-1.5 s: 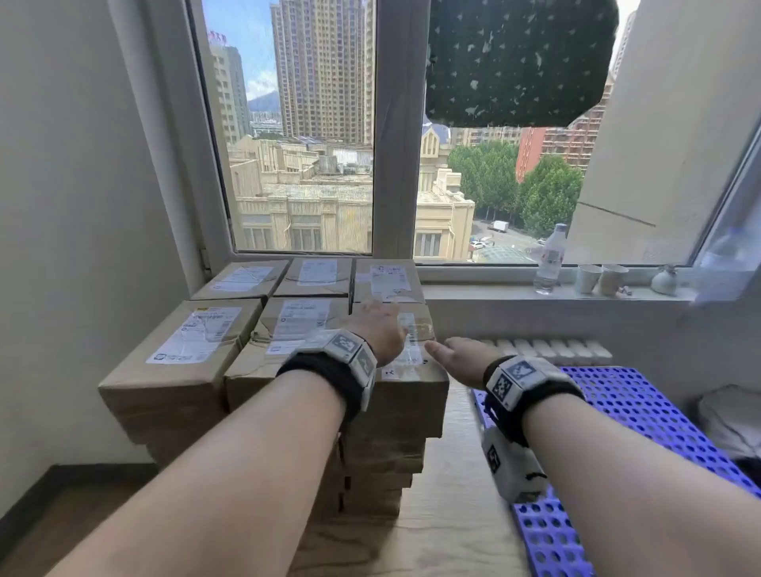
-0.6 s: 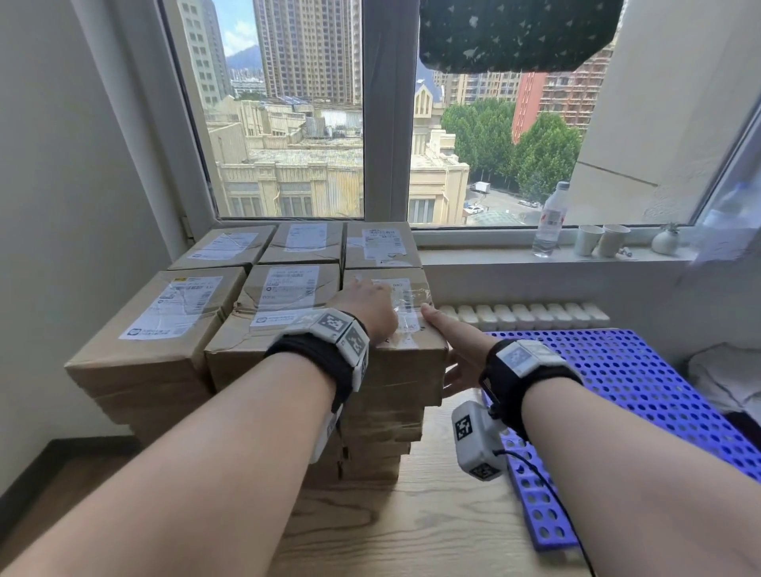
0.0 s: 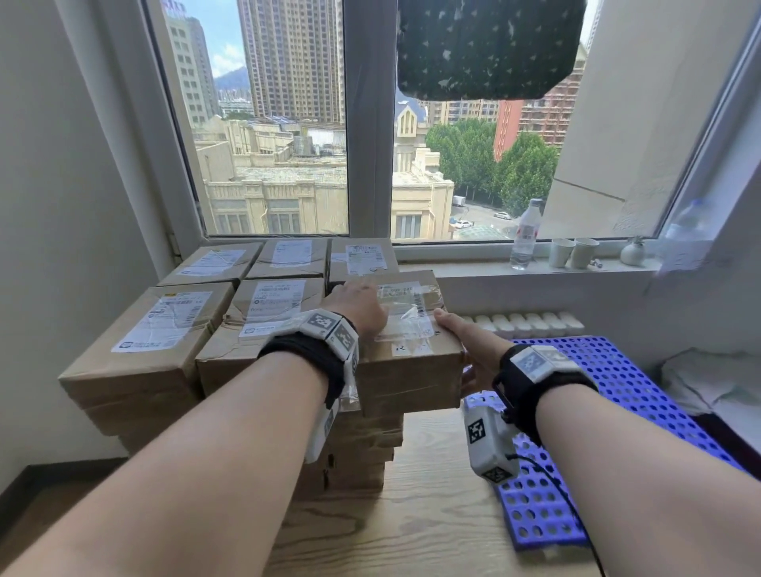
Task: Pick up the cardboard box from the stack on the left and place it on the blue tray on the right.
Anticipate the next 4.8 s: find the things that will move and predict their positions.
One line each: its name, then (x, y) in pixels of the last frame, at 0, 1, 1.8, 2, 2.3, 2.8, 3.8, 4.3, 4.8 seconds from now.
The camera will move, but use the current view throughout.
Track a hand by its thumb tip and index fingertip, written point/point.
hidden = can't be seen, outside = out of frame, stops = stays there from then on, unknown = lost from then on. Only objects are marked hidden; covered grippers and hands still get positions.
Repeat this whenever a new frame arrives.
taped cardboard box with red-logo label: (404, 333) (551, 368) (551, 352) (538, 335) (523, 337) (502, 357) (496, 361) (499, 357) (504, 352)
left hand: (384, 303)/(372, 281) (532, 336)/(522, 360) (532, 335)/(531, 342) (521, 317)/(513, 330) (512, 325)/(504, 336) (492, 348)/(485, 357) (488, 350)/(480, 362) (490, 346)/(470, 347) (501, 358)/(495, 345)
right hand: (431, 310)/(429, 344) (593, 369)/(571, 385) (578, 355)/(564, 367) (563, 337)/(550, 347) (545, 334)/(532, 345) (520, 347)/(514, 361) (519, 352)/(514, 369) (518, 351)/(519, 349) (532, 356)/(532, 347)

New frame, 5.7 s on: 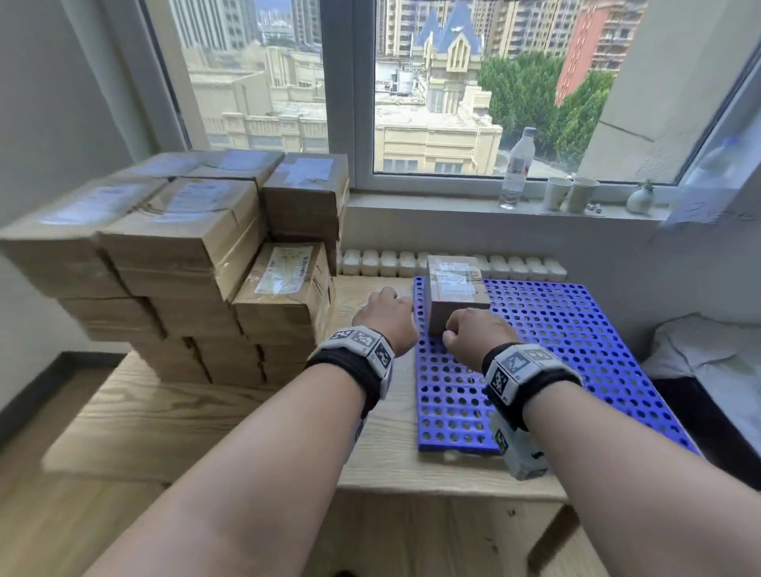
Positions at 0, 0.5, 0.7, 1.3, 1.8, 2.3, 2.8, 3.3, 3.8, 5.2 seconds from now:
cardboard box with white shipping label: (190, 226) (190, 226) (190, 226) (190, 226) (230, 222) (232, 213) (256, 189) (340, 212) (465, 257) (543, 255)
left hand: (405, 317)/(409, 305) (285, 261)/(293, 254) (238, 225)/(247, 215) (155, 214)/(167, 199) (154, 214)/(154, 189) (154, 208)/(157, 178) (201, 176)/(159, 157) (286, 191)/(276, 177) (419, 240)/(402, 224) (521, 245)/(508, 244)
right hand: (452, 331)/(453, 340) (326, 277)/(331, 282) (277, 245)/(283, 256) (210, 213)/(232, 223) (203, 215)/(236, 233) (212, 212)/(242, 218) (250, 202)/(276, 180) (331, 222)/(348, 210) (493, 272)/(488, 262) (561, 262)/(567, 251)

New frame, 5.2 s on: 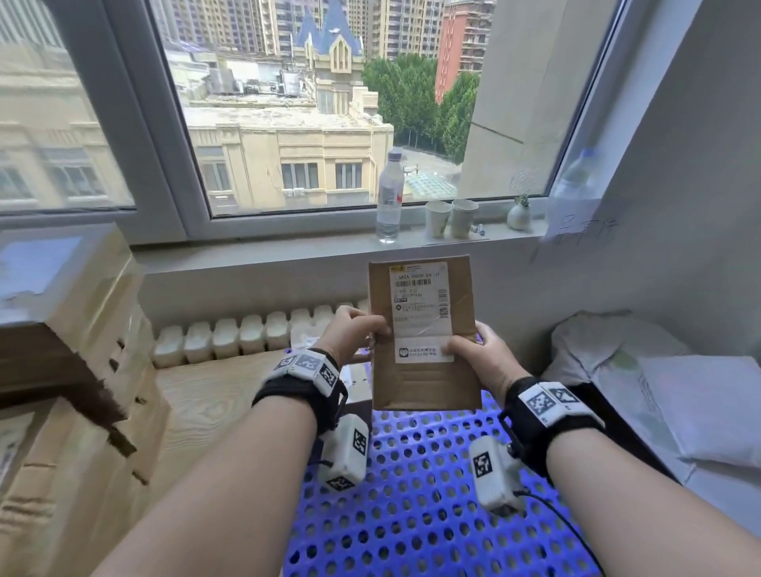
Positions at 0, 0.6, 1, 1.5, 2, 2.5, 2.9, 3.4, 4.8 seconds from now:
cardboard box with white shipping label: (423, 331) (403, 344) (402, 357) (401, 359) (399, 354) stops
left hand: (391, 331)/(377, 324) (375, 338)/(363, 334) (377, 347)/(374, 339) (362, 369)/(355, 335) (357, 364)/(349, 334) (356, 356)/(352, 339) (346, 370)/(346, 349) (343, 394)/(345, 374) outside
right hand: (444, 345)/(449, 327) (420, 343)/(423, 343) (429, 349)/(427, 343) (428, 363)/(429, 344) (376, 368)/(398, 332) (379, 361)/(392, 336) (387, 369)/(385, 360) (393, 395)/(393, 386) outside

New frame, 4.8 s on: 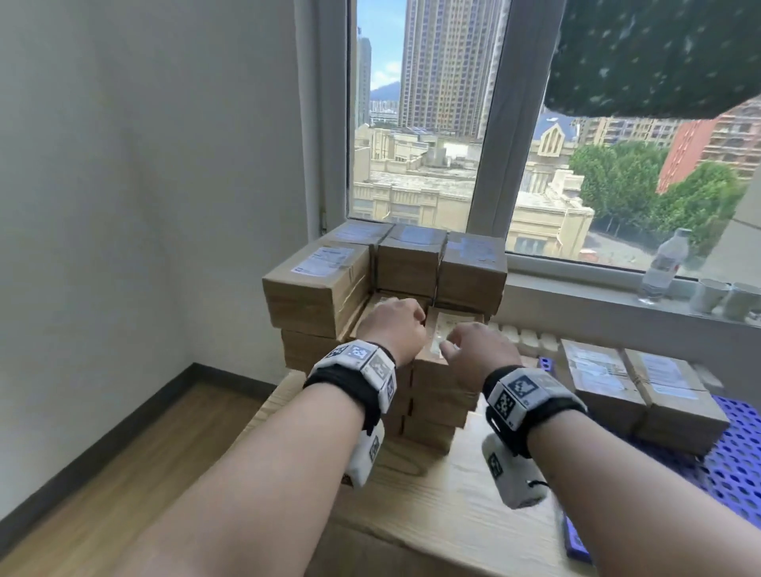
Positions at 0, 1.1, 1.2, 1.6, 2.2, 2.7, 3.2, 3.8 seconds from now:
cardboard box with white shipping label: (319, 281) (317, 269) (316, 270) (313, 257) (355, 242) (438, 271) (618, 330) outside
left hand: (416, 322)/(425, 320) (303, 266)/(300, 272) (299, 269)/(300, 274) (292, 250)/(293, 259) (351, 212)/(341, 230) (428, 221)/(433, 250) (604, 272)/(572, 298) outside/(745, 380)
right hand: (443, 340)/(446, 347) (342, 266)/(357, 293) (341, 264)/(355, 292) (345, 250)/(349, 265) (396, 253)/(413, 244) (473, 263)/(491, 277) (662, 315)/(661, 337) outside

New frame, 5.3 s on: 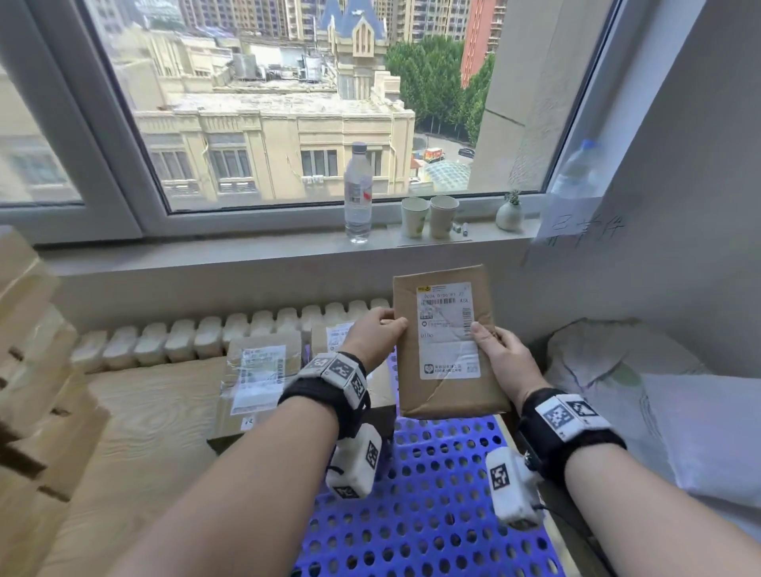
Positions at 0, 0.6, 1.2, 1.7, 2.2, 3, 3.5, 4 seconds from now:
cardboard box with white shipping label: (447, 341) (428, 365) (424, 365) (422, 364) (433, 360) stops
left hand: (404, 319)/(405, 318) (396, 364)/(383, 334) (394, 365)/(379, 331) (379, 348)/(371, 325) (283, 367)/(261, 351) (282, 377)/(276, 349) (250, 429)/(252, 394) outside/(124, 566)
right hand: (467, 319)/(478, 328) (441, 338)/(447, 357) (441, 348)/(441, 354) (431, 340)/(436, 330) (357, 360)/(359, 338) (329, 374)/(336, 358) (298, 430)/(309, 417) outside

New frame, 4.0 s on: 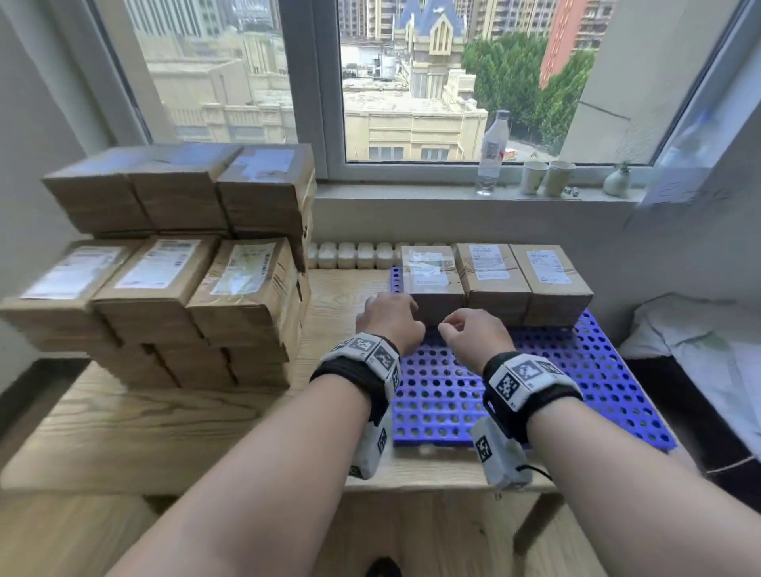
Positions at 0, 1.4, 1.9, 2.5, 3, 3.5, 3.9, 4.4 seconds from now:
cardboard box with white shipping label: (105, 184) (105, 184) (104, 169) (72, 156) (52, 109) (116, 101) (231, 129) (417, 190)
left hand: (416, 320)/(416, 306) (62, 161)/(50, 163) (77, 163)/(94, 197) (39, 148)/(67, 177) outside/(28, 148) (31, 107)/(113, 150) (166, 95)/(214, 135) (371, 138)/(397, 183)
right hand: (443, 321)/(441, 326) (86, 150)/(94, 160) (106, 156)/(112, 165) (88, 142)/(100, 146) (52, 97)/(122, 128) (115, 100)/(194, 126) (229, 135)/(290, 160) (453, 200)/(454, 208)

